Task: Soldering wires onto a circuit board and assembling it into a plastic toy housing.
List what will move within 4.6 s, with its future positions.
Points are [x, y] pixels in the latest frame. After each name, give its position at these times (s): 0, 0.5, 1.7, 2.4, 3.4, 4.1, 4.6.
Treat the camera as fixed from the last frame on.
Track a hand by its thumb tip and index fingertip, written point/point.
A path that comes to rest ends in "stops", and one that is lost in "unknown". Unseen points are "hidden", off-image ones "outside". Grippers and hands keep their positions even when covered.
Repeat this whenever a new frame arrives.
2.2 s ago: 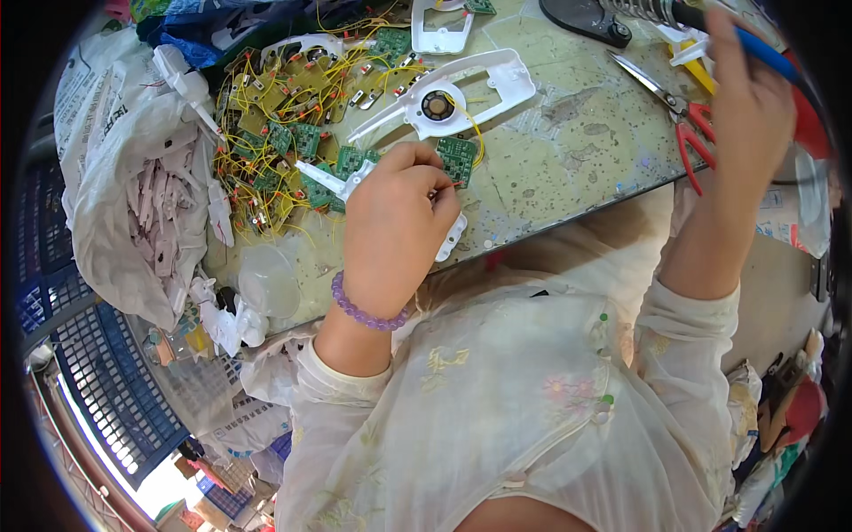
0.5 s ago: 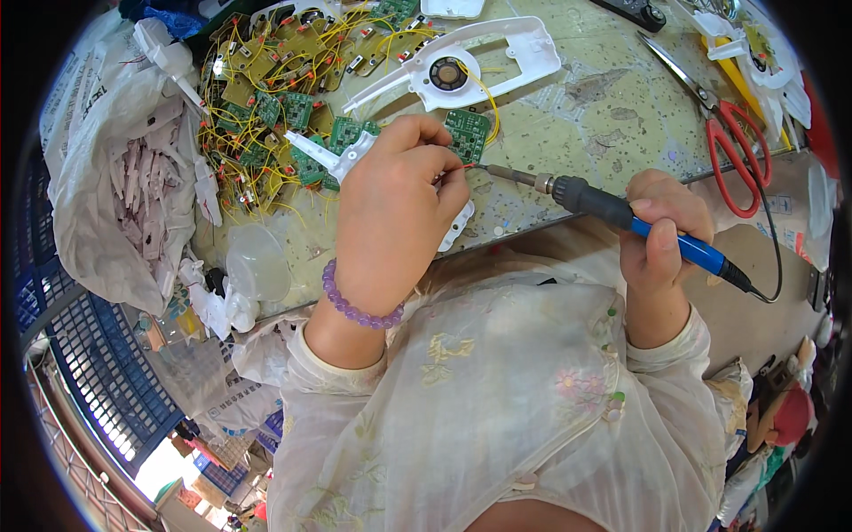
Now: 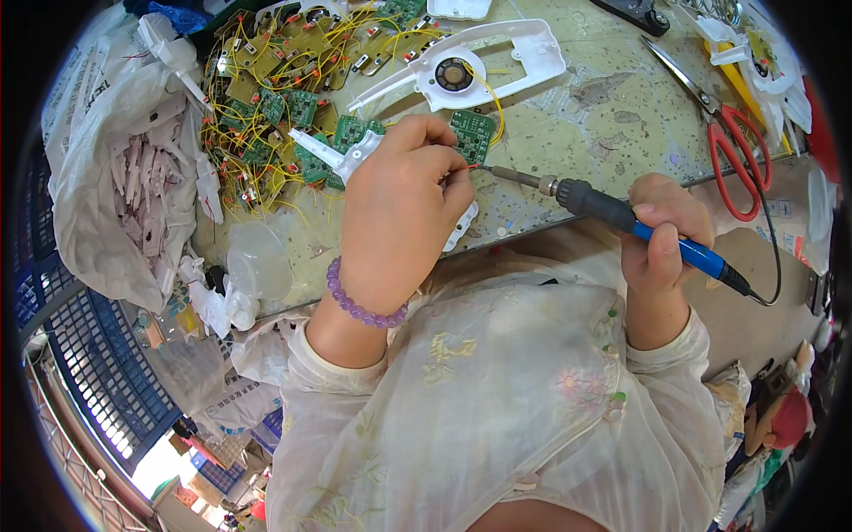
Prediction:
white housing back with antenna: [357, 158] hidden hidden [461, 207] [461, 207] [461, 207] [432, 208]

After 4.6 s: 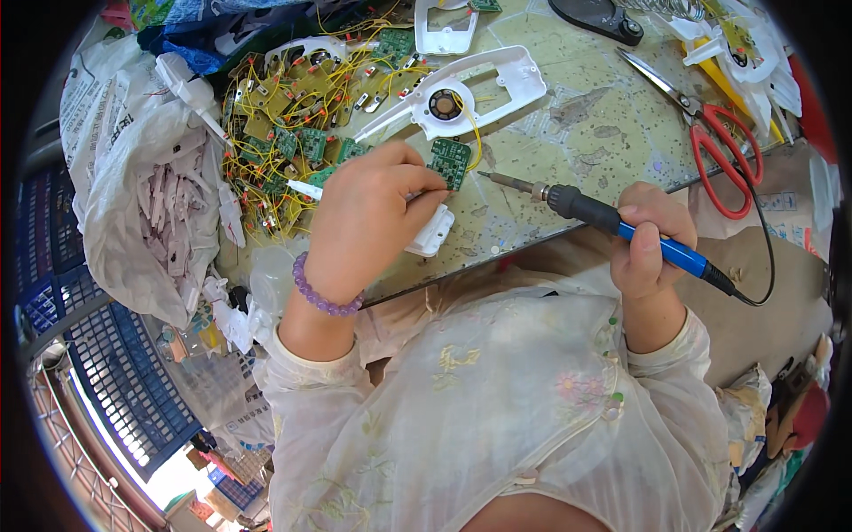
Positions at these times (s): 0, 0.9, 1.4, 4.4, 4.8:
blue and black soldering iron: [604, 217] [581, 221] [577, 222] [578, 224] [661, 200]
right hand: [639, 232]/[630, 210] [616, 231]/[608, 218] [607, 233]/[603, 218] [613, 234]/[606, 220] [706, 225]/[697, 200]

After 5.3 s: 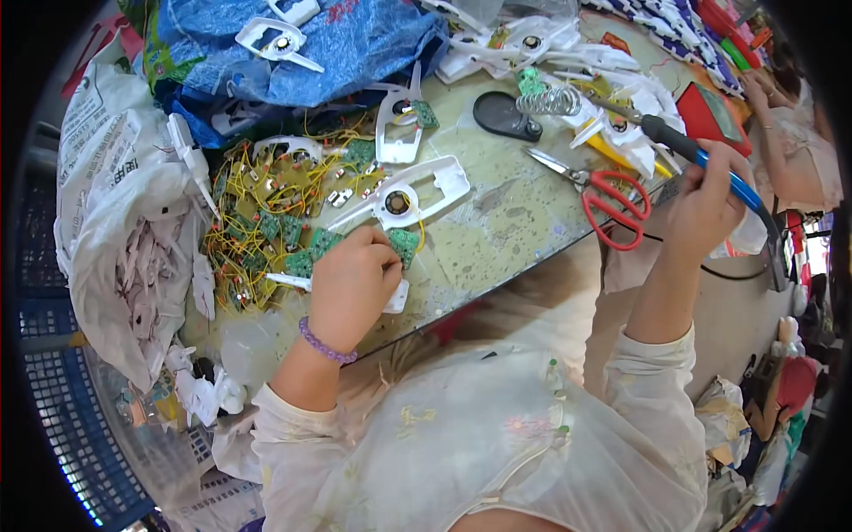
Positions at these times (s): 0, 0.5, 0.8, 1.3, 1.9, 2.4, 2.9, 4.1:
blue and black soldering iron: [682, 144] [571, 99] stops
white housing front with speaker: [407, 198] [407, 198] [398, 196] [415, 197] [353, 300] [370, 319] [246, 425] hidden
white housing back with antenna: [394, 297] [394, 297] [394, 297] [394, 297] [365, 316] [380, 326] [261, 428] hidden
white housing back with antenna: [204, 285] [204, 285] [204, 285] [204, 285] [204, 285] [204, 285] [204, 285] [190, 275]
left hand: [392, 265]/[392, 264] [397, 262]/[394, 260] [401, 259]/[393, 256] [398, 251]/[384, 224] [332, 311]/[313, 287] [361, 336]/[336, 282] [277, 417]/[241, 439] [208, 301]/[171, 277]
right hand: [713, 143]/[700, 140] [567, 112]/[574, 107] [443, 189]/[419, 164] [432, 209]/[438, 200] [387, 334]/[352, 286] [393, 330]/[355, 297] [383, 384]/[330, 360] [415, 300]/[405, 291]

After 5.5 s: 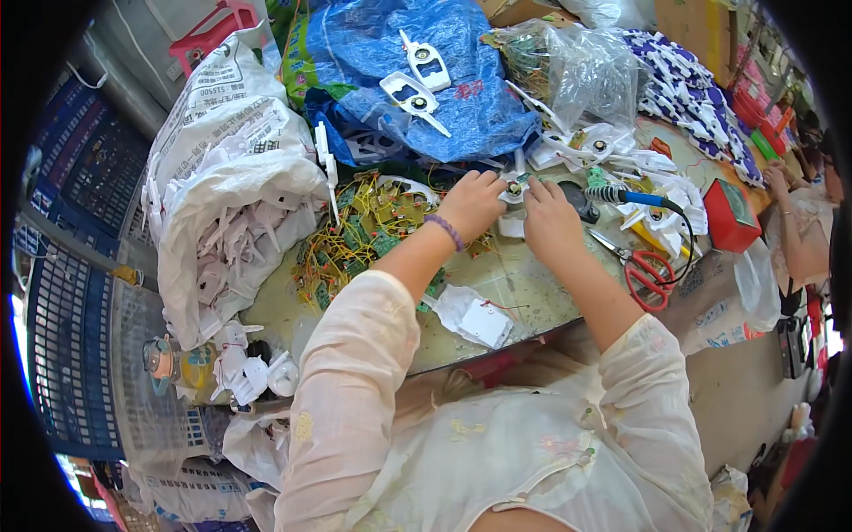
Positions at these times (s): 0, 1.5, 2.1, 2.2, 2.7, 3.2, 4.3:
white housing front with speaker: [513, 197] [503, 233] stops
green circuit board: hidden [506, 264] [516, 278] [521, 281] [517, 279] [541, 278] [521, 273]
white housing back with antenna: [473, 317] [473, 317] [497, 327] [495, 329] [492, 334] [489, 333] [488, 327]
left hand: [491, 212]/[496, 209] [494, 283]/[505, 253] [501, 315]/[504, 308] [500, 310]/[503, 304] [505, 315]/[503, 310] [505, 315]/[504, 309] [497, 304]/[497, 299]
right hand: [532, 211]/[529, 193] [506, 273]/[505, 252] [528, 283]/[527, 266] [534, 284]/[532, 264] [530, 289]/[508, 268] [547, 287]/[546, 274] [525, 295]/[525, 283]

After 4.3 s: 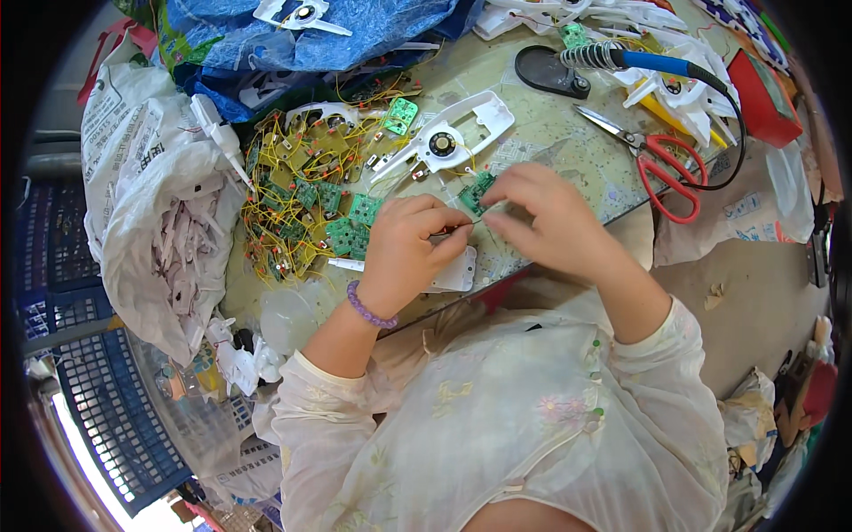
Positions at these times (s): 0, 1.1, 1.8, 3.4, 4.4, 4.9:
blue and black soldering iron: [626, 59] [640, 244] [584, 241] [581, 238] [617, 233] [596, 236]
right hand: [497, 214]/[494, 198] [693, 271]/[689, 249] [626, 272]/[621, 244] [626, 265]/[623, 240] [657, 242]/[647, 232] [634, 247]/[627, 232]

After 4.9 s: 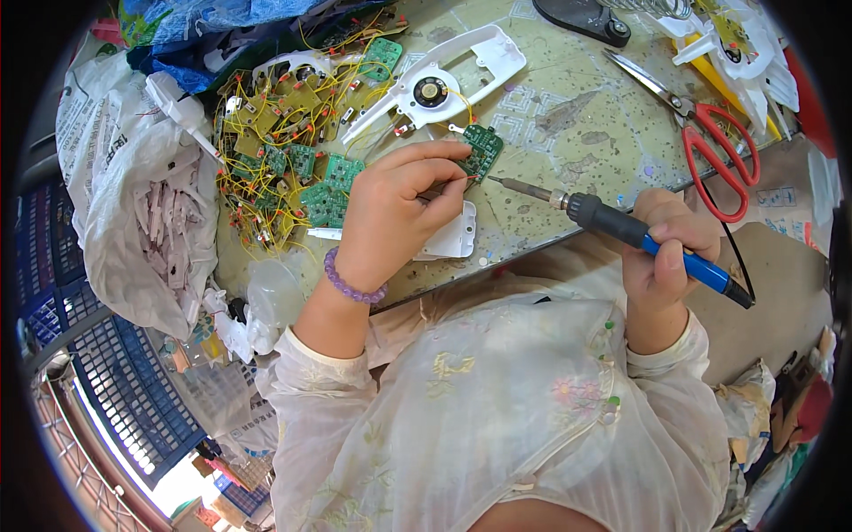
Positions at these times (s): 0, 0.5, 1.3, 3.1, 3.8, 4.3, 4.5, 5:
blue and black soldering iron: [626, 229] [609, 225] [606, 225] [694, 8] stops
white housing front with speaker: [441, 85] [441, 85] [441, 85] [441, 85] [475, 90] [380, 187] [374, 209] [388, 231]
green circuit board: [479, 152] [481, 150] [482, 152] [492, 146] [499, 159] [395, 211] [396, 236] hidden
white housing back with antenna: [450, 235] [450, 235] [450, 235] [450, 235] [450, 235] [385, 254] [389, 262] [388, 255]
left hand: [458, 183]/[457, 173] [454, 185]/[458, 175] [462, 186]/[458, 179] [477, 189]/[475, 174] [488, 164]/[462, 157] [374, 206]/[376, 200] [380, 233]/[377, 219] [421, 270]/[338, 210]
right hand: [669, 251]/[664, 228] [650, 251]/[648, 228] [646, 258]/[646, 231] [616, 78]/[625, 70] [503, 85]/[513, 66] [419, 228]/[417, 172] [428, 239]/[372, 178] [446, 239]/[361, 214]

